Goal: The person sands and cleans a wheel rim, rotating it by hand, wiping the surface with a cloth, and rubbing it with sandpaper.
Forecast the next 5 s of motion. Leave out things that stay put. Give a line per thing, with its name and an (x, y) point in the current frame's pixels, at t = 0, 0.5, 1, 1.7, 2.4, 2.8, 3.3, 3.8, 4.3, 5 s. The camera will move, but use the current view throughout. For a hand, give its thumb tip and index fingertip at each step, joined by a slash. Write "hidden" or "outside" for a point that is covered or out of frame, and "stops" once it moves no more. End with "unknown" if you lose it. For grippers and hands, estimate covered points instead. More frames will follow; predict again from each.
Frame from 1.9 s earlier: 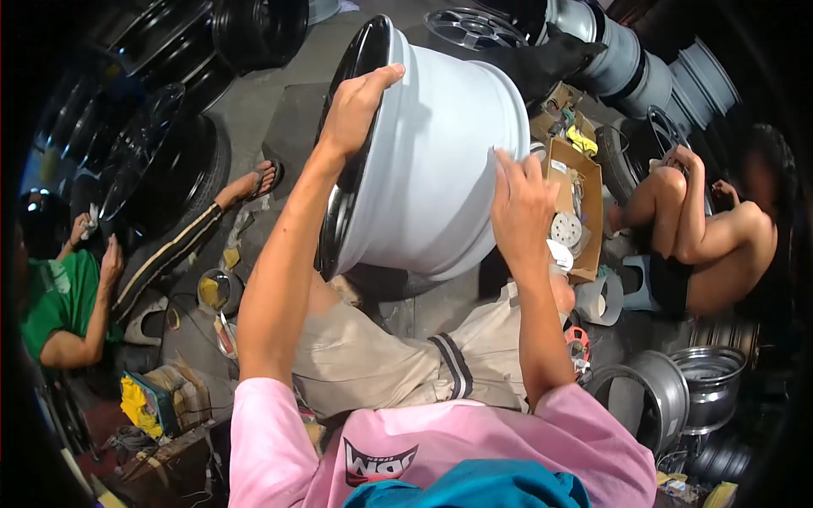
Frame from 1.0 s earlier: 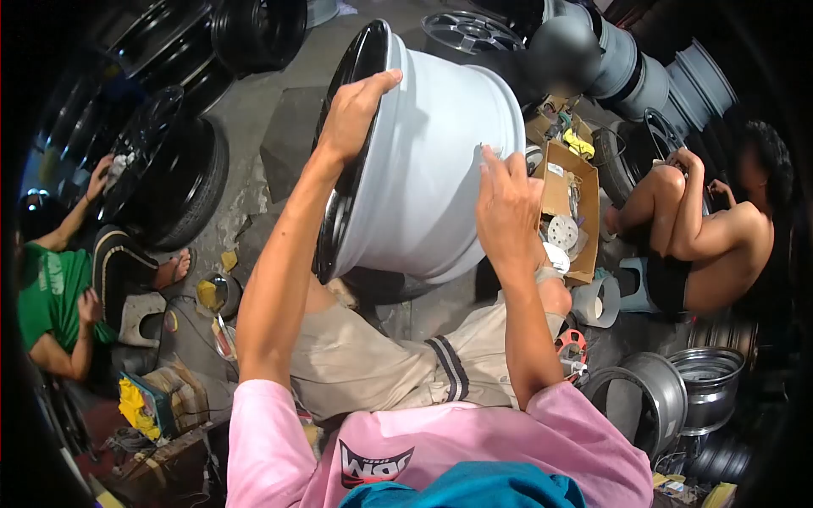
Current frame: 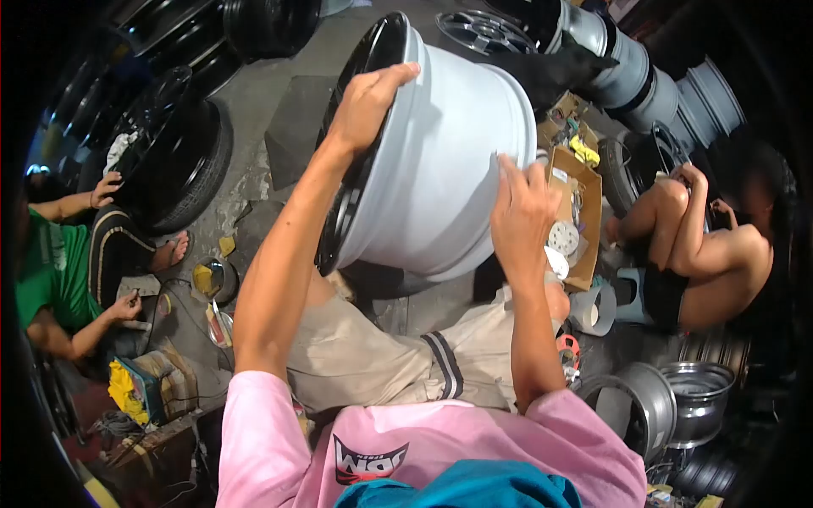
small flat scraper blade: hidden hidden hidden (496, 161) (510, 148) (525, 240) (495, 242) (518, 278) (535, 306) (506, 314)
left hand: (409, 72)/(414, 82) (405, 69)/(413, 76) (405, 69)/(413, 79) (405, 69)/(411, 96) (411, 65)/(415, 92) (414, 62)/(417, 97) (406, 58)/(414, 88) (502, 142)/(520, 114) (465, 267)/(494, 213) (472, 300)/(502, 241)
right hand: (503, 179)/(504, 158) (508, 189)/(510, 169) (509, 185)/(511, 167) (494, 185)/(498, 165) (511, 167)/(514, 150) (517, 253)/(522, 229) (489, 254)/(497, 241) (509, 289)/(516, 279) (527, 314)/(534, 306) (500, 322)/(505, 314)

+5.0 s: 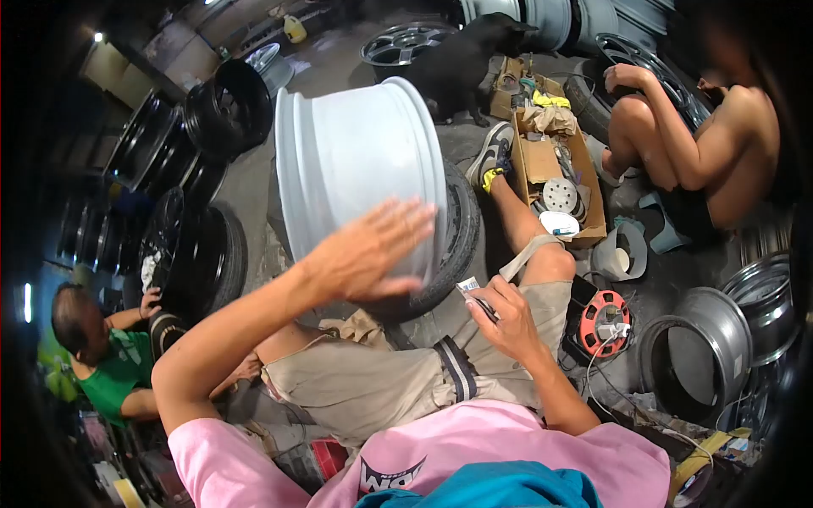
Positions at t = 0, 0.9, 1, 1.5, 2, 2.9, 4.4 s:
small flat scraper blade: (475, 295) (435, 290) (435, 288) (273, 236) (273, 354) hidden hidden
left hand: (417, 293)/(428, 229) (426, 299)/(423, 286) (419, 303)/(414, 291) (260, 272)/(254, 267) (278, 368)/(276, 372) (326, 377)/(325, 373) (405, 284)/(402, 283)
right hand: (472, 304)/(473, 295) (446, 305)/(445, 293) (446, 304)/(444, 292) (456, 278)/(448, 254) (397, 327)/(384, 322) (392, 347)/(383, 341) (415, 304)/(432, 294)

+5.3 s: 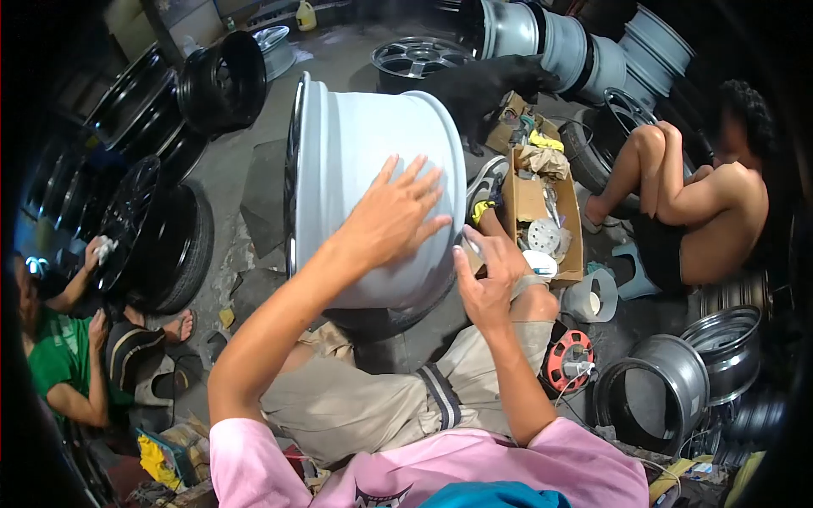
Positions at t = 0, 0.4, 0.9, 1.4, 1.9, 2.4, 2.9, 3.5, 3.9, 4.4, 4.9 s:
small folded piece of sandpaper: (470, 249) (467, 242) (442, 191) (444, 192) (433, 209) (431, 184) (440, 205) (423, 215) (439, 208) (443, 224) (447, 194)
left hand: (443, 215)/(434, 190) (318, 119)/(314, 108) (317, 135)/(311, 144) (318, 138)/(313, 138) (311, 139)/(307, 141) (316, 140)/(310, 144) (314, 143)/(310, 145) (311, 141)/(304, 137) (311, 143)/(304, 139) (318, 141)/(309, 135) (322, 139)/(315, 134)
right hand: (461, 250)/(470, 230) (455, 249)/(460, 217) (437, 196)/(437, 174) (440, 195)/(441, 173) (428, 210)/(429, 191) (422, 183)/(423, 165) (431, 206)/(434, 188) (416, 215)/(416, 194) (432, 207)/(435, 190) (432, 221)/(435, 203) (435, 194)/(438, 175)

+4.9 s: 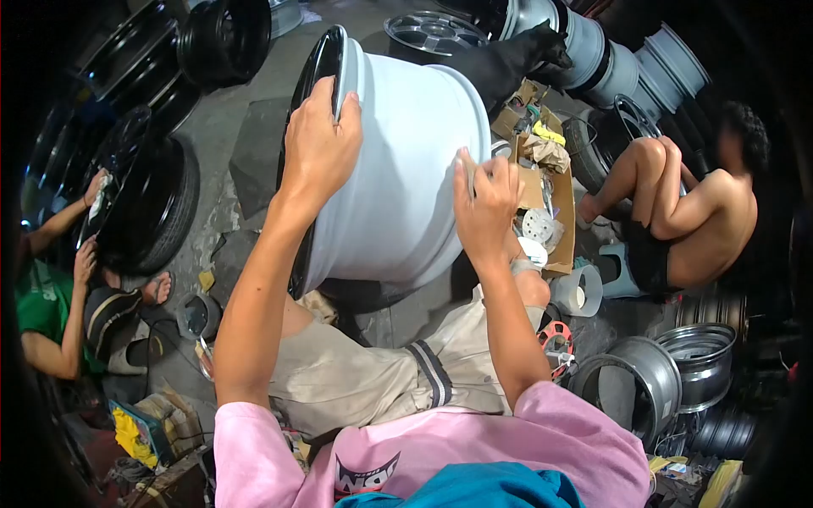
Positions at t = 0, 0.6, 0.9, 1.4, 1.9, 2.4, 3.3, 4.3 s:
small folded piece of sandpaper: (469, 171) (465, 169) (471, 164) (467, 184) (468, 153) (465, 140) (467, 160) (464, 160)
right hand: (457, 170)/(462, 151) (455, 167)/(458, 150) (461, 161)/(464, 144) (455, 180)/(459, 161) (456, 154)/(461, 137) (456, 136)/(460, 123) (457, 156)/(462, 141) (454, 159)/(460, 142)

